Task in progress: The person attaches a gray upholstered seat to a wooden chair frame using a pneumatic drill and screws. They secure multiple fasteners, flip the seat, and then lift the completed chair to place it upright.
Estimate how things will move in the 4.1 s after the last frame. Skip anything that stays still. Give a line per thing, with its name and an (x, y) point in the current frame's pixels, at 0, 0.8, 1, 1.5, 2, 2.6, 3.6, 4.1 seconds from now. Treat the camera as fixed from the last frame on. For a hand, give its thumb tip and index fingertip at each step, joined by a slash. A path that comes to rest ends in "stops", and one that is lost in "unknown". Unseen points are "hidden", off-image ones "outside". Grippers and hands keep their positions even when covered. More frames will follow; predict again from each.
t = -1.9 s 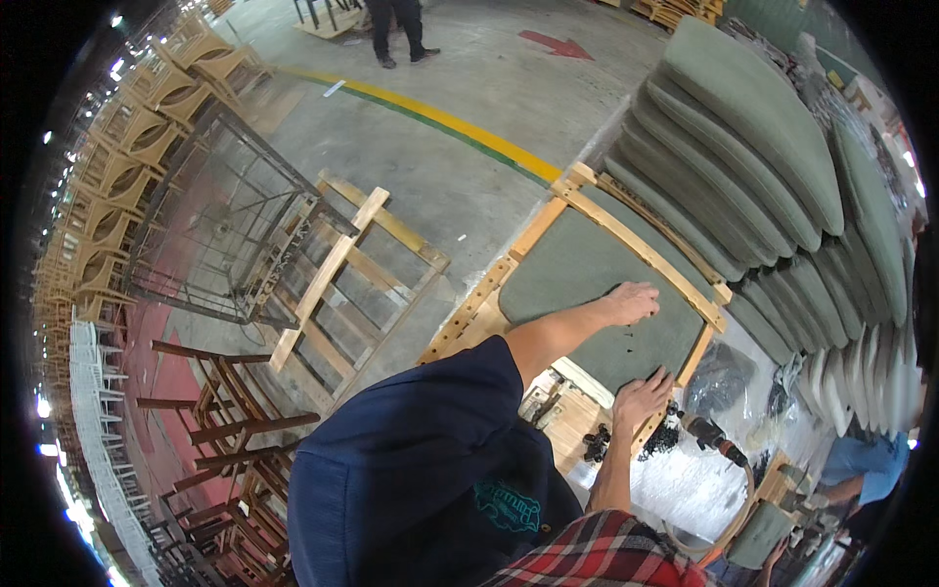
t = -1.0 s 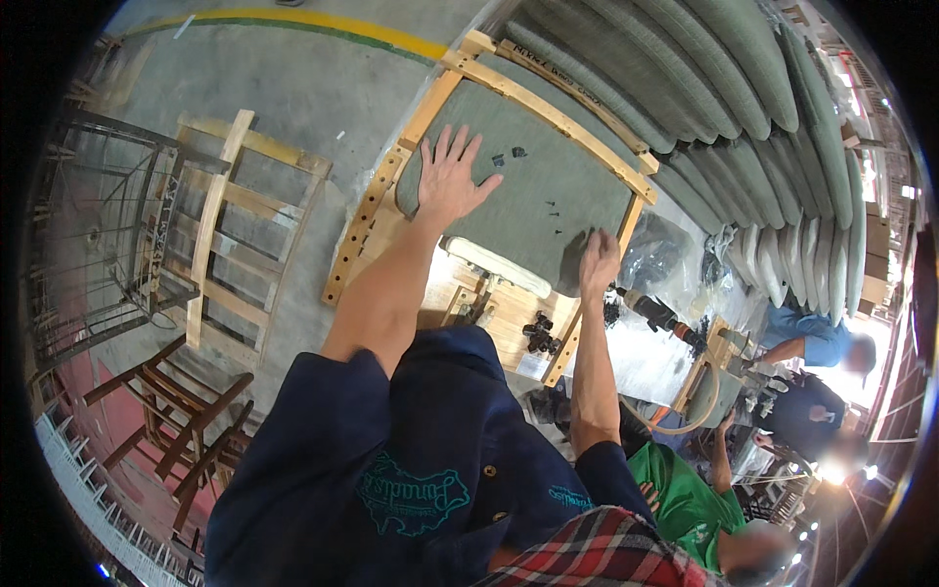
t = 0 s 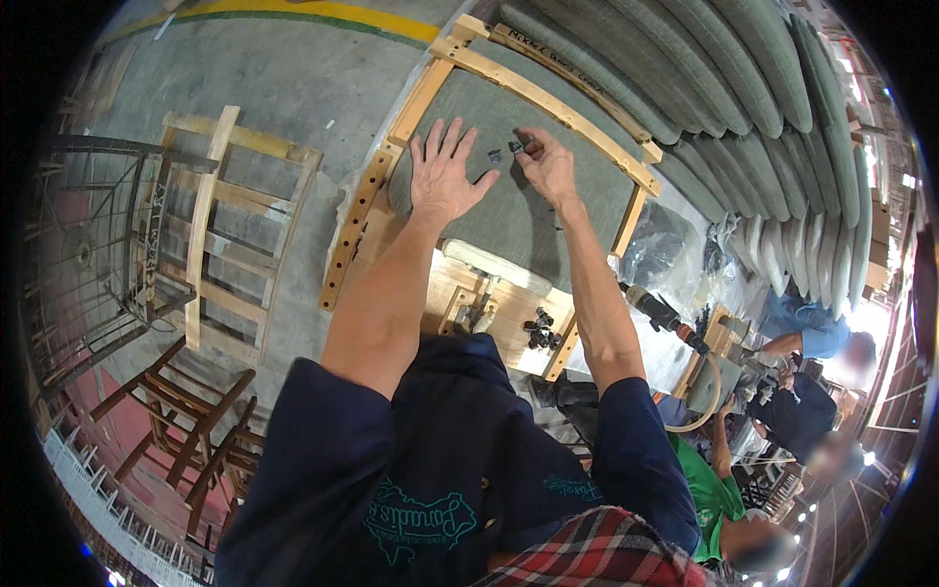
small black clip: (528, 145) (571, 127) (573, 130) (565, 127) stops
small black clip: (515, 147) (515, 147) (515, 147) (516, 149) (613, 176) stops
right hand: (520, 151)/(523, 142) (567, 128)/(581, 132) (567, 131)/(576, 135) (510, 153)/(509, 144) (612, 176)/(611, 174) (615, 183)/(622, 173) (587, 186)/(603, 167) (585, 188)/(601, 171)

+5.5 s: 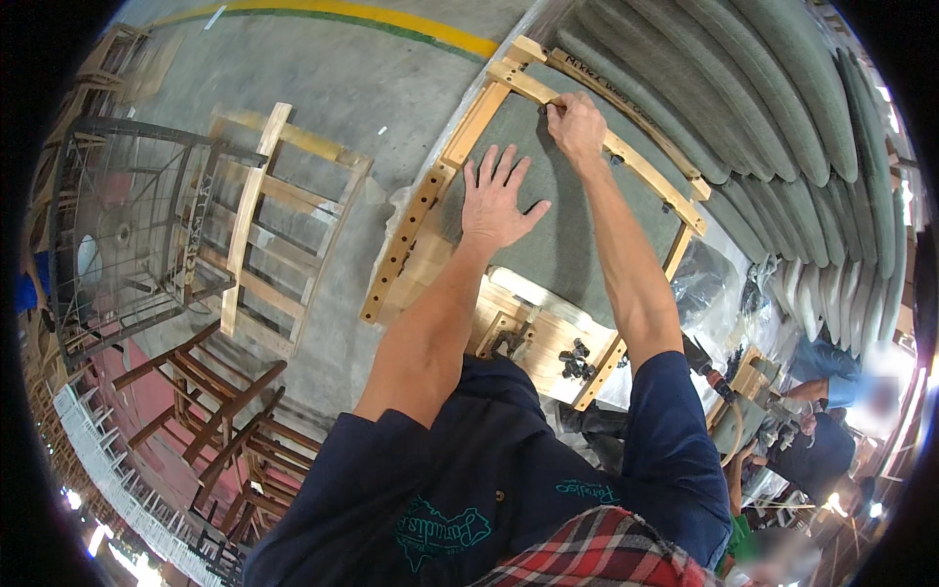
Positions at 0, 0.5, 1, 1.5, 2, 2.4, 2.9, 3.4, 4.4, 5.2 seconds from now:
black screw: (601, 244) (601, 244) (601, 244) (601, 244) (601, 244) (601, 244) (592, 229) (589, 239) (589, 268) (588, 268)
black screw: (599, 234) (599, 234) (599, 234) (599, 234) (599, 234) (599, 234) (595, 229) (591, 239) (591, 267) (589, 266)
left hand: (545, 203)/(525, 158) (546, 205)/(525, 159) (545, 204)/(525, 159) (546, 203)/(527, 157) (541, 200)/(522, 154) (539, 199)/(522, 153) (536, 197)/(518, 149) (521, 196)/(509, 156) (578, 231)/(585, 224) (558, 215)/(553, 207)
right hand: (551, 108)/(555, 104) (551, 112)/(559, 111) (551, 113)/(559, 109) (586, 146)/(593, 142) (613, 267)/(618, 258) (602, 252)/(608, 247) (584, 227)/(587, 222) (588, 233)/(590, 222) (592, 248)/(591, 238) (589, 246)/(588, 238)

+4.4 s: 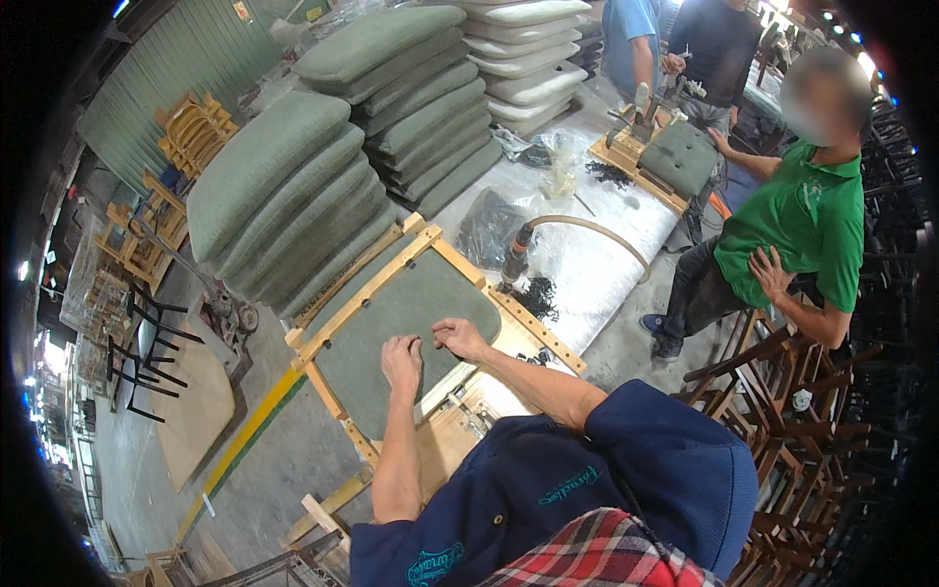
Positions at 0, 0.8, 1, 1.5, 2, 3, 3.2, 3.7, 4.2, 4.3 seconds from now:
pneumatic drill with hose: (515, 260) (515, 260) (515, 260) (515, 260) (515, 260) (515, 260) (515, 260) (537, 223) hidden hidden
black screw: (437, 345) (437, 346) (438, 348) (437, 343) (437, 343) hidden hidden (397, 359) stops
black screw: (436, 343) (435, 345) (437, 347) (435, 342) (435, 342) hidden hidden (395, 361) stops
left hand: (417, 343)/(414, 336) (403, 356)/(398, 357) (401, 358)/(396, 360) (400, 355)/(395, 357) (400, 356)/(395, 356) (399, 355)/(396, 355) (397, 355)/(393, 356) (402, 382)/(400, 382) (411, 385)/(412, 379) (420, 385)/(421, 378)
right hand: (435, 334)/(432, 331) (434, 336)/(432, 333) (436, 337)/(433, 333) (436, 334)/(434, 330) (437, 334)/(433, 329) (496, 281)/(510, 278) (502, 267)/(529, 256) (511, 238)/(516, 226) (514, 239)/(513, 231) (514, 244)/(511, 237)

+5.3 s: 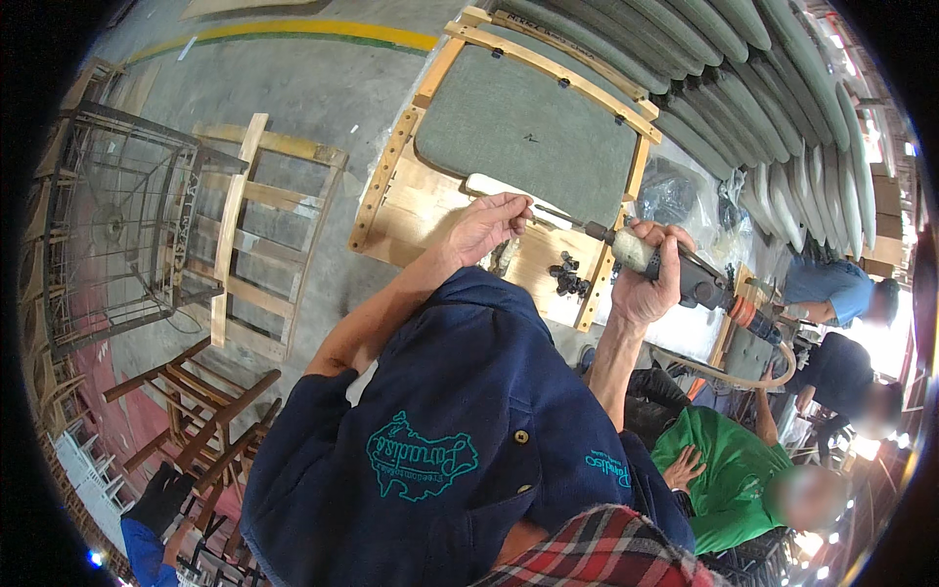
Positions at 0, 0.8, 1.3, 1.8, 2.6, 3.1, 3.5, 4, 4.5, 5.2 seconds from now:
pneumatic drill with hose: (687, 279) (693, 284) (712, 288) (740, 239) (672, 88) (652, 71) (643, 61) (635, 43) (630, 52) (637, 57)
black screw: (528, 214) (538, 215) (550, 221) (589, 171) (579, 75) (568, 69) stops
left hand: (517, 200)/(527, 204) (528, 207)/(534, 217) (543, 214)/(545, 223) (584, 165)/(588, 169) (559, 96)/(553, 72) stops
right hand: (670, 247)/(672, 229) (678, 253)/(673, 232) (697, 258)/(702, 235) (742, 232)/(733, 217) (665, 93)/(664, 93) (641, 76)/(642, 76) (621, 63)/(629, 63) (604, 48)/(616, 43) (609, 57)/(621, 53) (614, 61)/(630, 57)

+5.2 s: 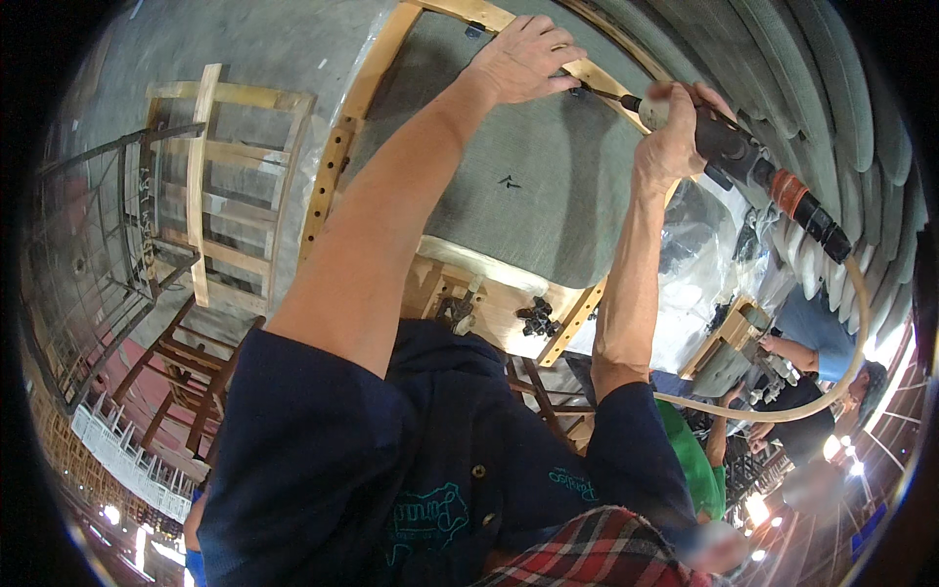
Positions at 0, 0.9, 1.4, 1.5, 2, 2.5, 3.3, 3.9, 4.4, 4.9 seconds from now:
pneumatic drill with hose: (722, 144) (723, 170) (726, 161) (727, 157) (719, 138) (701, 105) (704, 104) (694, 104) stops
right hand: (674, 87)/(702, 87) (688, 115)/(710, 113) (690, 109)/(712, 107) (690, 106)/(711, 104) (668, 85)/(690, 83) (644, 65)/(640, 65) (644, 74)/(632, 69) (626, 75)/(612, 66) (628, 69)/(617, 74) (631, 70)/(619, 70)

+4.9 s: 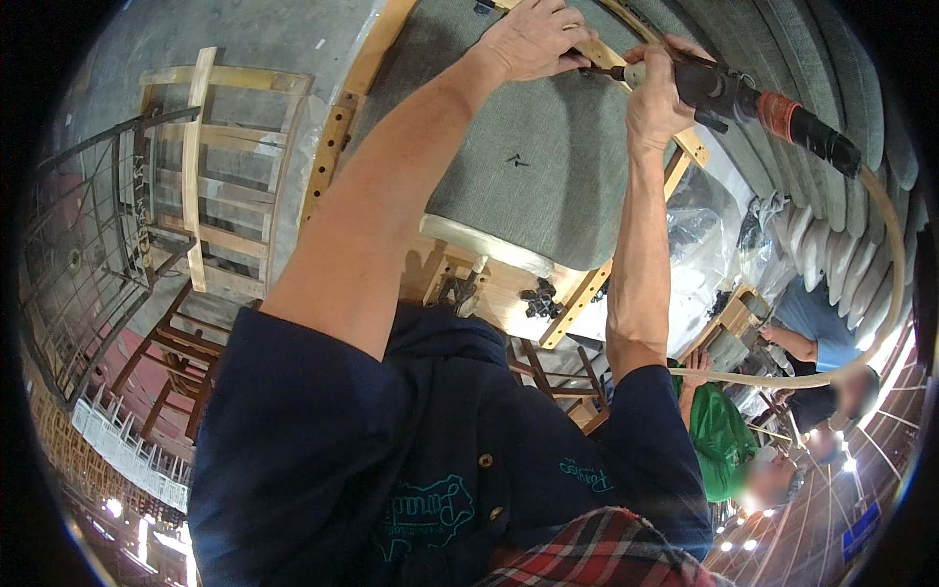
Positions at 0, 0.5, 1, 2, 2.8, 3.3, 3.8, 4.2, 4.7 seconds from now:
pneumatic drill with hose: (704, 88) (704, 87) (700, 89) (684, 366) (654, 378) (658, 391) (667, 421) (666, 416) (677, 393)
black screw: (521, 163) (521, 163) (521, 163) (521, 163) (521, 163) (513, 144) (591, 238) (602, 269) (624, 258)
right hand: (646, 54)/(633, 54) (641, 53)/(623, 52) (640, 48)/(632, 50) (678, 319)/(696, 313) (647, 338)/(669, 332) (656, 355)/(674, 350) (675, 394)/(698, 386) (673, 386)/(696, 380) (689, 365)/(709, 356)

